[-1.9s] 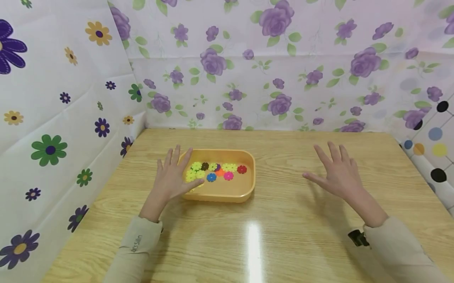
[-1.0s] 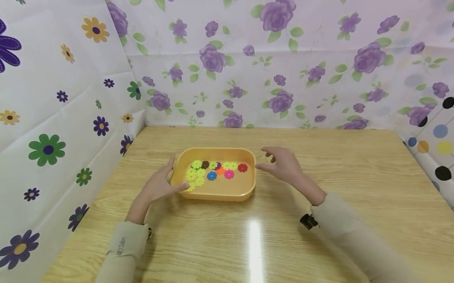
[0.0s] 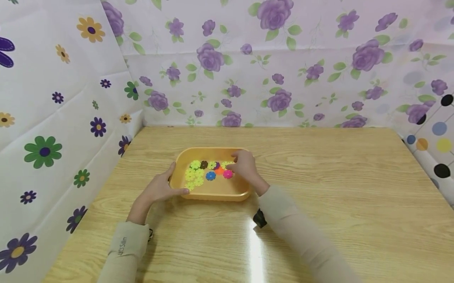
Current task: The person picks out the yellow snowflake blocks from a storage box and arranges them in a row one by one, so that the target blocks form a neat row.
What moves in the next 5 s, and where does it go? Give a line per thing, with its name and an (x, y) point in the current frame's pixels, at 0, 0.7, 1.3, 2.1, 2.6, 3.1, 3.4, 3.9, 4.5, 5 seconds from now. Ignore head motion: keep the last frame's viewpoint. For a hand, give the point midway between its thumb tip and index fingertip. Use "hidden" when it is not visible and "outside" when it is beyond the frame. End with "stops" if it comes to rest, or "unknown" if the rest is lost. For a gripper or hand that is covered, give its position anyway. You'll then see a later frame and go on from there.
yellow snowflake block: hidden hidden hidden hidden (226, 166) (226, 161) (234, 158) (257, 149) (269, 154) (272, 158)
right hand: (227, 161) (228, 164) (229, 167) (228, 167) (224, 164) (225, 159) (233, 155) (256, 146) (269, 152) (271, 155)

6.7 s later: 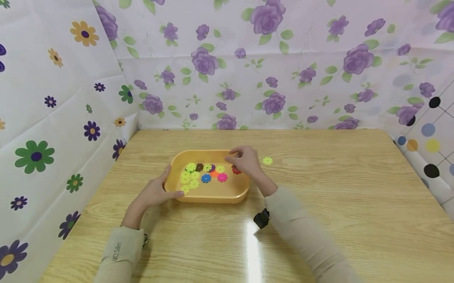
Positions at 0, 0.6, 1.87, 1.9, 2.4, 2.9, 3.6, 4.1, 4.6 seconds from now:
yellow snowflake block: (220, 169) hidden (219, 168) (220, 168) (219, 169) (216, 171) (214, 166) (219, 162) (230, 160)
right hand: (225, 155) (216, 163) (218, 167) (218, 168) (217, 171) (216, 168) (213, 163) (217, 160) (229, 157)

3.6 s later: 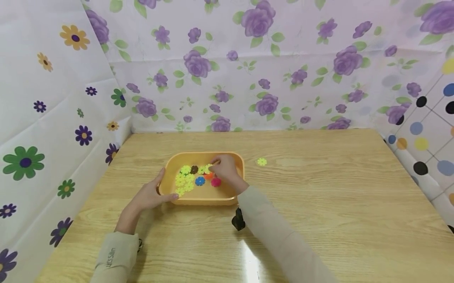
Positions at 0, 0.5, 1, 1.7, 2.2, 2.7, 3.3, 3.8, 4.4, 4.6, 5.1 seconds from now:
yellow snowflake block: (209, 168) (213, 165) (224, 162) (247, 159) (264, 159) (273, 160) stops
right hand: (208, 166) (211, 162) (223, 158) (245, 156) (262, 155) (271, 158) (271, 159) (264, 155) (243, 153) (237, 154) (216, 160)

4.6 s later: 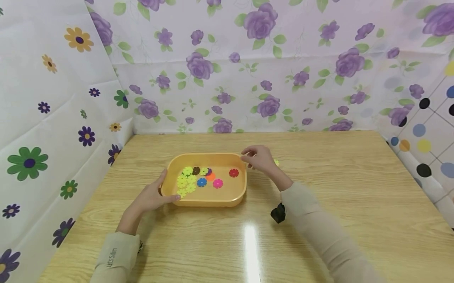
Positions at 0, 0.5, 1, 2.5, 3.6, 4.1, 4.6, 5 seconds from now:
yellow snowflake block: (204, 171) (204, 171) (204, 171) (203, 176) (204, 174) (206, 171) (209, 167) (216, 165)
right hand: (238, 156) (218, 161) (206, 166) (203, 176) (201, 175) (204, 172) (207, 169) (214, 166)

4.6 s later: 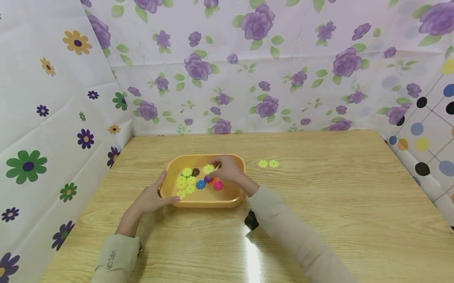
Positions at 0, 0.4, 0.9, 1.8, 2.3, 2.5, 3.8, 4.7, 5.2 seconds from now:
yellow snowflake block: (209, 168) (215, 166) (229, 163) (258, 159) (278, 158) (283, 158) (285, 163) stops
right hand: (206, 170) (213, 167) (226, 164) (255, 160) (274, 157) (279, 158) (277, 156) (251, 158) (231, 163)

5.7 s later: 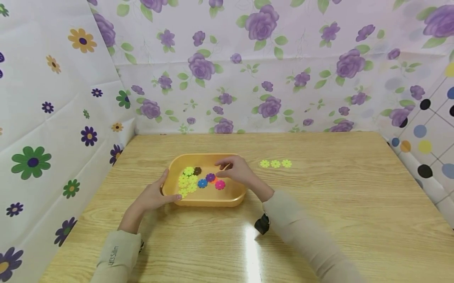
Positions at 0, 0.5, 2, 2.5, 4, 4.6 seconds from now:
right hand: (213, 169) (198, 175) (190, 186) (193, 186) (194, 185) (189, 181)

